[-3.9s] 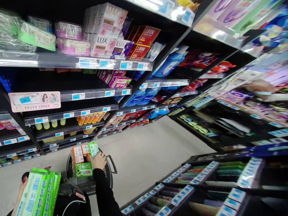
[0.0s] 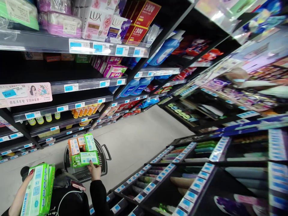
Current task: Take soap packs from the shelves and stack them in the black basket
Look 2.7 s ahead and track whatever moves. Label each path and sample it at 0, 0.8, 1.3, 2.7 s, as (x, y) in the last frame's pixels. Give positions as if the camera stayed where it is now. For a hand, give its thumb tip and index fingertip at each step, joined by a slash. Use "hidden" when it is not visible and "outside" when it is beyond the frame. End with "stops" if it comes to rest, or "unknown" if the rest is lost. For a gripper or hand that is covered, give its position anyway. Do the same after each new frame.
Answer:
green soap pack: (35, 190) (38, 190) (39, 191) (75, 159)
green soap pack: (48, 190) (50, 188) (52, 187) (42, 188)
right hand: (93, 159)/(91, 160) (96, 158)/(95, 160) (55, 176)/(59, 168) (74, 163)/(65, 155)

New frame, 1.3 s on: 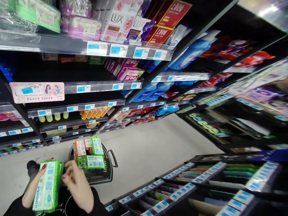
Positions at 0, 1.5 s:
green soap pack: (46, 185) (84, 160)
green soap pack: (58, 183) (49, 183)
left hand: (50, 167)/(50, 165) (47, 161)/(50, 159)
right hand: (63, 174)/(67, 166) (83, 164)/(73, 154)

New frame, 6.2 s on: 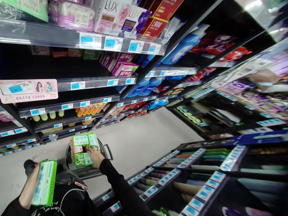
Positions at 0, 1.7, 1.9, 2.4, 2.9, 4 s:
green soap pack: (45, 183) (41, 176) (59, 163) (77, 152) (78, 150) (81, 147)
right hand: (92, 165)/(87, 152) (46, 195)/(52, 160) (58, 180)/(63, 160) (74, 160)/(82, 150) (75, 157)/(80, 149) (77, 152)/(86, 147)

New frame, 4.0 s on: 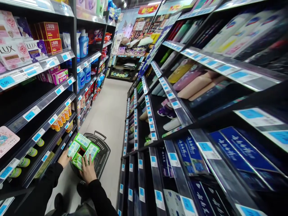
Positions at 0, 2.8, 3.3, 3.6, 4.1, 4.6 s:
green soap pack: (78, 161) hidden hidden hidden outside outside

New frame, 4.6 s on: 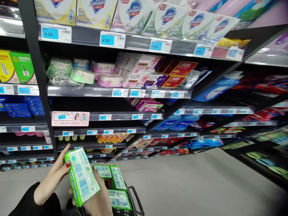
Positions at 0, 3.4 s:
green soap pack: (82, 176) (55, 185)
magenta soap pack: (150, 105) (102, 186)
left hand: (70, 159)/(68, 145) (53, 172)/(68, 171)
right hand: (93, 168)/(74, 170) (108, 178)/(91, 157)

